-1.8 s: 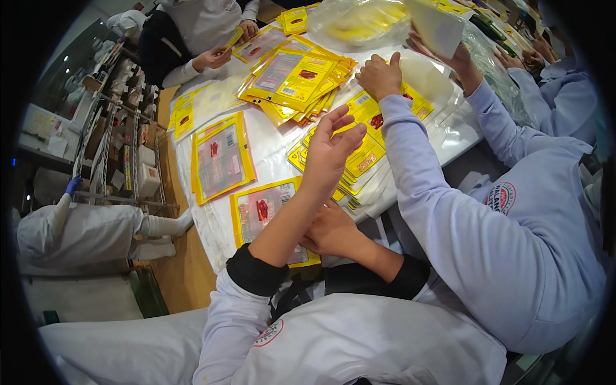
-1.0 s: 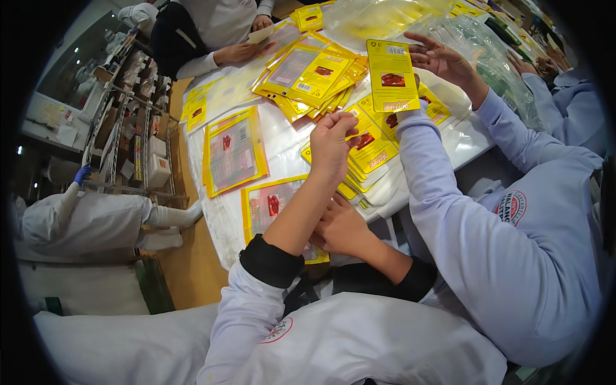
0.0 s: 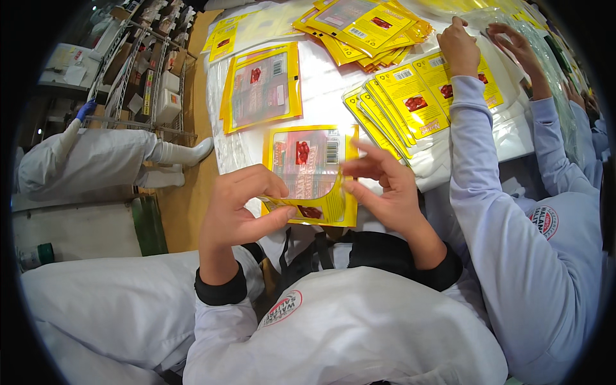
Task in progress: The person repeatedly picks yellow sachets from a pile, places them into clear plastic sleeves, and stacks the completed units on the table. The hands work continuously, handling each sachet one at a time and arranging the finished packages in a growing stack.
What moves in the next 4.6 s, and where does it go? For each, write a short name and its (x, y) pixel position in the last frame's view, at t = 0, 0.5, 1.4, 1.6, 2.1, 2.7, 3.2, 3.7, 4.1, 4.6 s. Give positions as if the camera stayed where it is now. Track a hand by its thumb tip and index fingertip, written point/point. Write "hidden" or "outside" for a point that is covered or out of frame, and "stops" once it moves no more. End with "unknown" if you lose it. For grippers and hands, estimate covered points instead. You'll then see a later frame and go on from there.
yellow-edged clear plastic pouch: (310, 173) (310, 173) (310, 176) (309, 176) (306, 174) (379, 11) (387, 22) (387, 22) (387, 22) hidden
yellow printed label: (308, 205) (298, 167) (308, 148) (308, 148) (305, 148) (399, 19) (398, 33) (398, 33) (398, 33) hidden
yellow-edged clear plastic pouch: (264, 87) (264, 87) (264, 87) (264, 87) (264, 87) (264, 87) (277, 117) (301, 150) (313, 158) (306, 168)
yellow printed label: hidden hidden hidden hidden hidden (551, 43) (551, 43) (451, 54) (364, 63) (268, 152)
left hand: (285, 204)/(276, 194) (274, 171)/(255, 138) (285, 149)/(278, 145) (286, 150)/(280, 145) (336, 179)/(309, 140) (351, 39)/(362, 34) (303, 145)/(297, 125) (436, 84)/(435, 83) (320, 92)/(315, 79) (241, 152)/(241, 141)
right hand: (347, 189)/(349, 149) (340, 173)/(332, 161) (342, 186)/(352, 153) (341, 186)/(352, 153) (352, 182)/(358, 160) (377, 177)/(371, 159) (359, 180)/(353, 159) (329, 190)/(325, 157) (334, 186)/(330, 161) (339, 194)/(336, 165)

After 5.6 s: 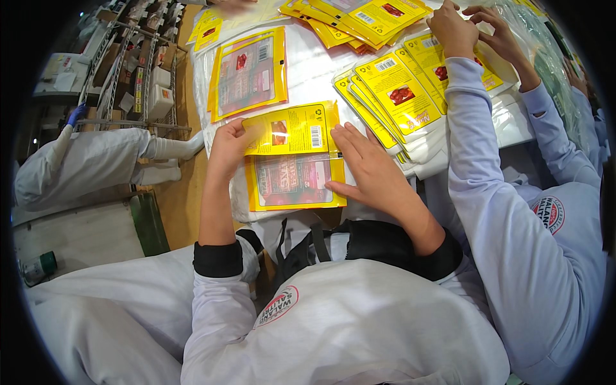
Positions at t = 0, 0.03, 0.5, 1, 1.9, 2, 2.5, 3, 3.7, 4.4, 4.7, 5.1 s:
yellow-edged clear plastic pouch: (294, 159) (293, 159) (277, 164) (285, 170) (292, 184) (292, 184) (294, 182) (298, 190) stops
yellow printed label: (287, 131) (286, 131) (281, 138) (292, 148) (300, 168) (299, 167) (300, 165) (297, 176) (297, 184) (293, 188) (298, 183) (294, 190)
yellow-edged clear plastic pouch: hidden hidden hidden (259, 74) (282, 81) (281, 81) (249, 70) stops
left hand: (259, 129)/(261, 126) (259, 128)/(261, 126) (318, 153)/(297, 126) (310, 154)/(309, 136) (296, 167)/(293, 155) (288, 152)/(282, 137) (289, 146)/(278, 119) (285, 143)/(275, 123) (280, 153)/(289, 139) (284, 158)/(293, 145) (282, 158)/(290, 145) (277, 165)/(278, 157)
right hand: (330, 183)/(335, 132) (330, 183)/(335, 132) (325, 188)/(329, 139) (330, 176)/(330, 151) (315, 156)/(317, 129) (312, 145)/(310, 123) (309, 118)/(301, 103) (292, 134)/(291, 126) (303, 125)/(299, 141) (303, 137)/(295, 150) (299, 136)/(293, 148) (300, 141)/(292, 151)

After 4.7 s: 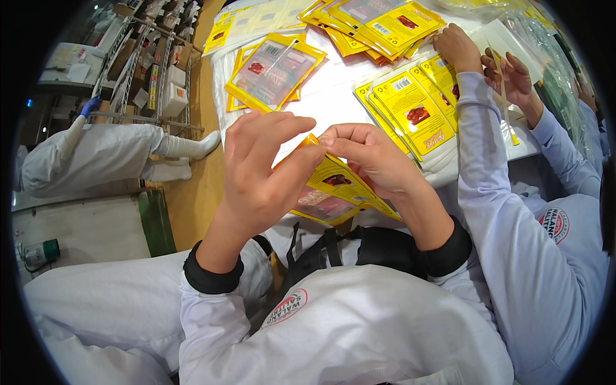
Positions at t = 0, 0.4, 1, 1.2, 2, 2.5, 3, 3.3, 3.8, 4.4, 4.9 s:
yellow printed label: (342, 182) (340, 188) (343, 185) (343, 187) (342, 184) (343, 186) (341, 187) (341, 189) (340, 190) (341, 196) (338, 186)
left hand: (307, 161)/(316, 149) (302, 168)/(305, 159) (303, 161)/(307, 153) (303, 163)/(304, 159) (302, 159)/(305, 155) (304, 161)/(310, 163) (307, 161)/(310, 162) (306, 164)/(307, 165) (307, 163)/(309, 164) (310, 162)/(312, 164) (314, 139)/(318, 128)
right hand: (323, 141)/(317, 153) (325, 146)/(317, 156) (322, 141)/(315, 153) (322, 143)/(314, 152) (323, 142)/(312, 150) (323, 143)/(314, 152) (324, 146)/(313, 156) (325, 147)/(319, 160) (328, 146)/(318, 157) (337, 141)/(322, 151) (335, 126)/(316, 134)

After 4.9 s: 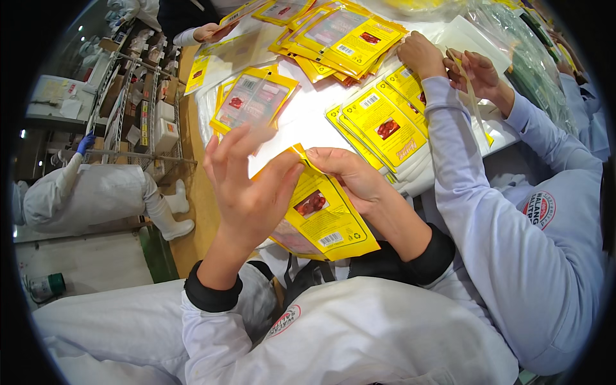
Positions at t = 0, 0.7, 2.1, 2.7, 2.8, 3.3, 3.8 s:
yellow-edged clear plastic pouch: (303, 213) (323, 210) (325, 192) (330, 189) (330, 189) (337, 190) (327, 205)
yellow printed label: (317, 207) (335, 207) (323, 168) (329, 160) (326, 162) (332, 161) (320, 182)
left hand: (290, 167)/(291, 157) (277, 203)/(279, 205) (298, 192)/(305, 186) (303, 190)/(306, 190) (306, 192)/(308, 192) (303, 193)/(306, 193) (314, 194)/(308, 196)
right hand: (308, 152)/(293, 161) (307, 172)/(311, 156) (313, 193)/(315, 179) (319, 194)/(324, 182) (321, 195)/(325, 185) (328, 180)/(337, 168) (324, 191)/(327, 188)

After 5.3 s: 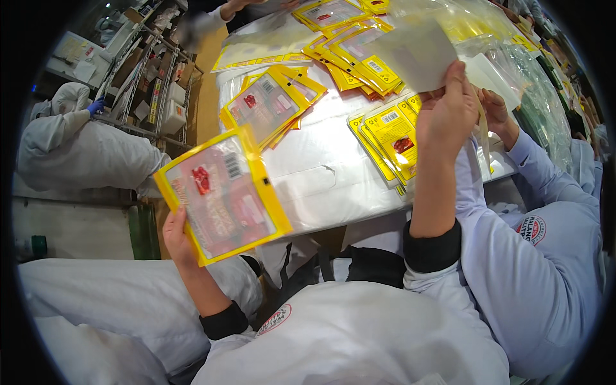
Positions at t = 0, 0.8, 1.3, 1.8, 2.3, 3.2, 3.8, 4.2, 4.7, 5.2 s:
yellow-edged clear plastic pouch: (222, 196) (307, 198) (307, 198) (307, 198) (305, 215) (305, 205) (306, 205) (307, 204) (302, 203) (331, 54)
yellow printed label: (416, 55) (309, 198) (305, 199) (314, 196) (338, 147) (308, 187) (309, 187) (314, 183) (311, 183) (358, 50)
left hand: (186, 204)/(194, 195) (299, 208)/(306, 189) (294, 209)/(296, 196) (282, 196)/(281, 179) (307, 158)/(302, 142) (291, 182)/(285, 169) (292, 184)/(287, 167) (301, 184)/(283, 145) (339, 216)/(310, 180) (317, 86)/(341, 68)
right hand: (460, 65)/(438, 62) (298, 243)/(295, 196) (364, 192)/(363, 159) (354, 185)/(350, 171) (316, 232)/(304, 194) (340, 224)/(359, 179) (339, 225)/(359, 178) (341, 223)/(360, 179) (352, 213)/(360, 183) (402, 197)/(400, 182)

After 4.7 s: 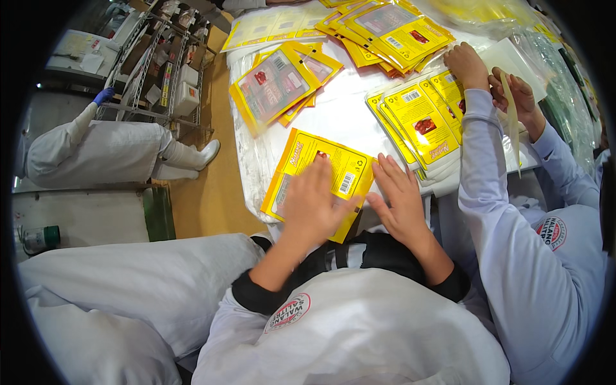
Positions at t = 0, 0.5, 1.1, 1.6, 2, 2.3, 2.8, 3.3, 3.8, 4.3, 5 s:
yellow-edged clear plastic pouch: (317, 185) (344, 27) (396, 28) stops
yellow printed label: (325, 165) (374, 22) (413, 37) stops
yellow-edged clear plastic pouch: (275, 88) (275, 88) (278, 95) (313, 156) (328, 157) (336, 187) (321, 195) (323, 194) (324, 193) (316, 194) (326, 95)
yellow printed label: (511, 116) (511, 116) (511, 116) (511, 116) (465, 84) (403, 93) (314, 173) (317, 172) (319, 172) (312, 172) (370, 83)
left hand: (356, 200)/(326, 161) (331, 61)/(357, 40) (298, 139)/(290, 122) (377, 105)/(372, 82) (428, 106)/(424, 94) (291, 111)/(285, 89) (291, 165)/(284, 157) (297, 167)/(285, 158) (302, 168)/(291, 161) (354, 193)/(331, 156) (300, 99)/(305, 89)
right hand: (369, 197)/(378, 166) (422, 183)/(421, 167) (407, 175)/(405, 159) (352, 189)/(344, 165) (345, 212)/(343, 186) (354, 182)/(348, 153) (353, 198)/(360, 162) (352, 205)/(364, 159) (351, 204)/(364, 158) (350, 207)/(360, 162) (406, 168)/(390, 157)

